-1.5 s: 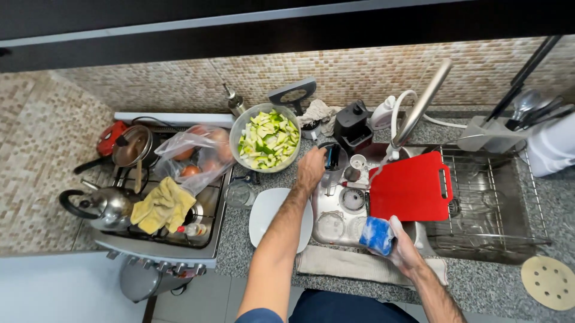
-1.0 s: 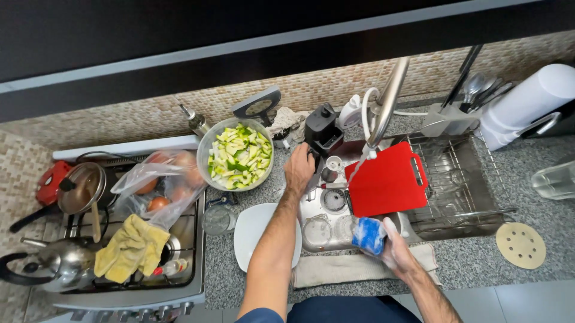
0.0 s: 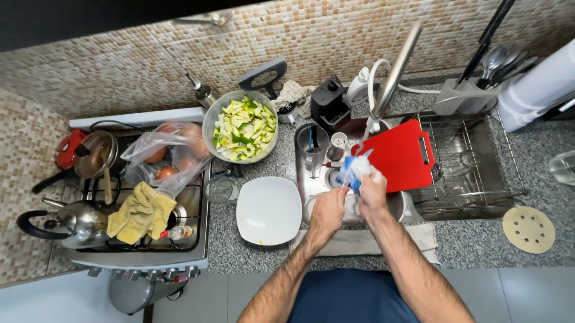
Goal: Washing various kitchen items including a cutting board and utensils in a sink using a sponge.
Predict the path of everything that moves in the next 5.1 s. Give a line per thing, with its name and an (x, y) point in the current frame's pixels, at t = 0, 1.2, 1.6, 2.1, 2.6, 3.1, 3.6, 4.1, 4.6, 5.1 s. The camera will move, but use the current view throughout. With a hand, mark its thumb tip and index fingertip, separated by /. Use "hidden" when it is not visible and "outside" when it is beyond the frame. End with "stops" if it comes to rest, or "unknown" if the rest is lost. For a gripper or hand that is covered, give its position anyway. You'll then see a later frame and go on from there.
blue soapy sponge: (356, 170) (391, 202) (392, 205) (391, 204) (394, 201) (372, 208) (381, 224) (351, 200) (350, 188) (378, 174)
black-handled knife: (350, 174) (363, 148) (363, 142) (435, 98) (476, 47) hidden hidden hidden hidden hidden
black-handled table knife: hidden hidden hidden hidden hidden hidden hidden (309, 148) (357, 179) (347, 185)
left hand: (346, 187)/(344, 206) (364, 154)/(368, 149) (363, 155)/(364, 147) (420, 114)/(421, 111) (465, 69)/(468, 67) (317, 164)/(315, 161) (310, 133)/(311, 128) (303, 151)/(303, 144) (344, 198)/(345, 214) (337, 204)/(340, 224)
right hand: (357, 169)/(360, 162) (397, 197)/(396, 191) (398, 198)/(399, 194) (395, 192)/(393, 190) (402, 196)/(392, 191) (376, 197)/(366, 202) (389, 215)/(380, 215) (362, 187)/(352, 191) (348, 184)/(352, 179) (385, 170)/(382, 169)

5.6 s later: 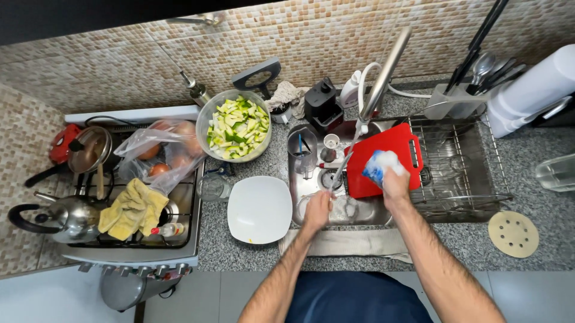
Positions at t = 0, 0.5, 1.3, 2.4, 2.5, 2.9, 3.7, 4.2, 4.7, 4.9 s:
blue soapy sponge: (381, 167) (394, 206) (386, 209) (371, 213) (368, 216) (374, 220) (339, 186) (353, 178) (373, 168) (373, 167)
black-handled table knife: (338, 175) (355, 144) (382, 144) hidden hidden hidden hidden hidden hidden hidden
black-handled metal utensil: hidden hidden hidden hidden hidden hidden (329, 177) (349, 194) (359, 193) (356, 190)
left hand: (330, 193)/(337, 201) (353, 155)/(357, 149) (385, 145)/(386, 139) (312, 176)/(312, 176) (295, 165)/(297, 162) (304, 164)/(299, 158) (323, 195)/(324, 197) (344, 203)/(350, 215) (354, 200)/(356, 215) (352, 197)/(354, 212)
right hand: (384, 166)/(387, 159) (397, 200)/(397, 195) (388, 202)/(385, 200) (373, 204)/(367, 205) (370, 206)/(366, 206) (377, 211)/(373, 210) (352, 172)/(339, 184) (347, 174)/(351, 168) (365, 167)/(369, 160) (364, 163)/(368, 157)

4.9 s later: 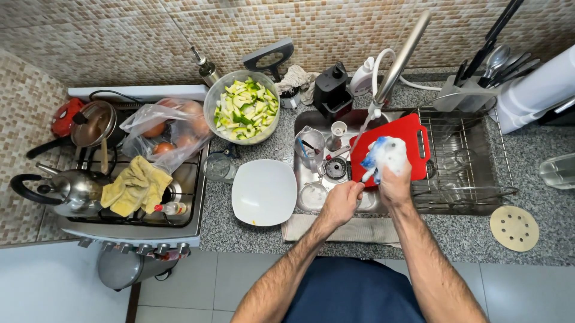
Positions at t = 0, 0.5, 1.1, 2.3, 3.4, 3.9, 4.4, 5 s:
blue soapy sponge: (385, 155) (367, 179) (375, 180) (394, 189) (401, 202) (375, 196) (384, 213) (339, 170)
black-handled metal utensil: (366, 178) (355, 180) (351, 186) (370, 135) (474, 49) hidden hidden hidden
small black-handled spoon: (309, 145) (309, 145) (309, 145) (309, 145) (309, 145) (309, 145) (317, 151) (327, 158)
left hand: (361, 184)/(362, 200) (340, 178)/(332, 182) (344, 185)/(338, 189) (370, 143)/(370, 134) (469, 80)/(474, 80) (305, 145)/(305, 140) (316, 147)/(312, 147) (313, 163)/(318, 164)
right hand: (375, 151)/(381, 145) (377, 185)/(364, 177) (370, 189)/(367, 176) (380, 188)/(383, 183) (394, 207)/(393, 201) (376, 186)/(367, 181) (387, 203)/(379, 198) (339, 166)/(342, 166)

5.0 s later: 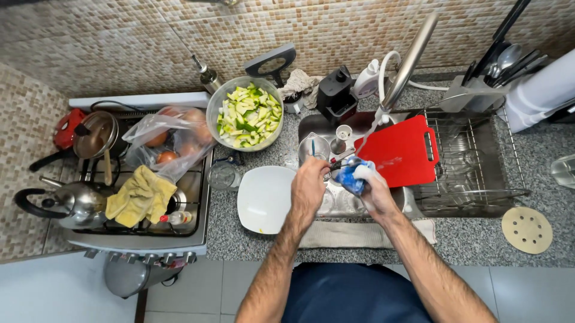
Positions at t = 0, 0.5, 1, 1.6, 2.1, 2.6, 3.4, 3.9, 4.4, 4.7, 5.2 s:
blue soapy sponge: (352, 176) (370, 180) (384, 180) (389, 177) (412, 178) (413, 192) (413, 198) (410, 201) (413, 202) (403, 194) (385, 199)
small black-handled spoon: (339, 162) (349, 168) (364, 170) (366, 171) (364, 148) (367, 139) (370, 137) (435, 111) (518, 45) hidden hidden
left hand: (325, 168)/(329, 168) (337, 168)/(340, 169) (350, 163)/(351, 166) (359, 165)/(356, 166) (357, 152)/(357, 153) (369, 139)/(370, 134) (375, 143)/(368, 136) (429, 122)/(428, 113) (507, 69)/(514, 67) (386, 171)/(384, 171) (329, 196)/(327, 193)
right hand: (353, 171)/(355, 172) (352, 176)/(361, 186) (369, 181)/(376, 183) (374, 176)/(382, 182) (400, 160)/(403, 173) (401, 175)/(402, 181) (401, 183)/(400, 189) (398, 198)/(398, 197) (405, 197)/(405, 192) (400, 191)/(401, 175) (389, 186)/(392, 180)

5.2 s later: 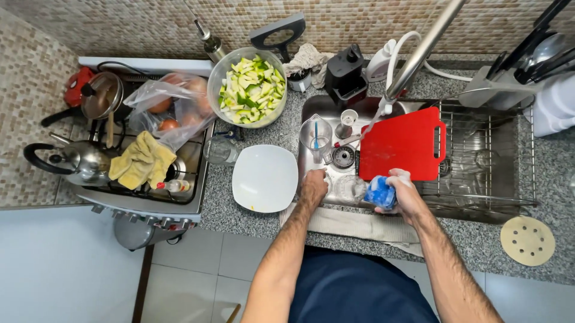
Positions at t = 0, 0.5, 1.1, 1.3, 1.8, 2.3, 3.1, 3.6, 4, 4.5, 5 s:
blue soapy sponge: (381, 192) (392, 189) (396, 202) (395, 202) (387, 181) (371, 158) (385, 157) (385, 172) (393, 170) (401, 185) (396, 190)
black-handled spoon: hidden hidden hidden (355, 151) (362, 124) (352, 174) (365, 177) (354, 173) (364, 131) (377, 129) (369, 124)
left hand: (326, 181)/(325, 178) (355, 177)/(355, 175) (358, 168)/(350, 172) (356, 163)/(351, 163) (366, 132)/(370, 129) (348, 180)/(359, 172) (356, 185)/(361, 190) (338, 176)/(341, 178) (357, 142)/(366, 140) (373, 139)/(378, 131) (367, 136)/(370, 127)
right hand: (386, 180)/(392, 172) (386, 189)/(389, 182) (390, 205)/(399, 190) (387, 202)/(396, 187) (386, 175)/(387, 175) (370, 152)/(377, 152) (381, 158)/(387, 152) (375, 176)/(384, 169) (387, 166)/(392, 161) (396, 183)/(400, 178) (392, 188)/(394, 183)

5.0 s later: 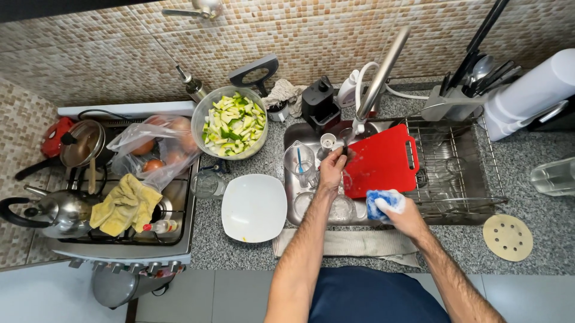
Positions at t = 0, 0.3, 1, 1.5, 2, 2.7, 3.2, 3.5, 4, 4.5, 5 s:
blue soapy sponge: (382, 205) (380, 208) (401, 213) (400, 209) (380, 200) (373, 221) (332, 174) (343, 176) (358, 173) (348, 167) (352, 183)
black-handled spoon: (347, 146) (385, 145) (484, 49) hidden hidden hidden hidden hidden hidden hidden hidden
light blue plastic utensil: (299, 160) (299, 160) (299, 160) (299, 160) (299, 160) (304, 162) (310, 165) (318, 176) (329, 170) (326, 165) (324, 165)
left hand: (347, 158)/(348, 149) (377, 156)/(380, 147) (474, 67)/(483, 56) (475, 95)/(470, 95) (326, 207)/(322, 201) (298, 153)/(298, 157) (296, 167)/(298, 172) (302, 180)/(306, 185) (318, 171)/(321, 173) (321, 164)/(324, 166) (315, 157)/(318, 165)
right hand: (378, 203)/(379, 198) (375, 205)/(375, 201) (399, 216)/(395, 213) (394, 213)/(391, 207) (372, 200)/(375, 193) (367, 218)/(371, 214) (338, 157)/(333, 167) (335, 171)/(339, 170) (350, 167)/(354, 168) (343, 178)/(343, 151) (344, 180)/(355, 183)

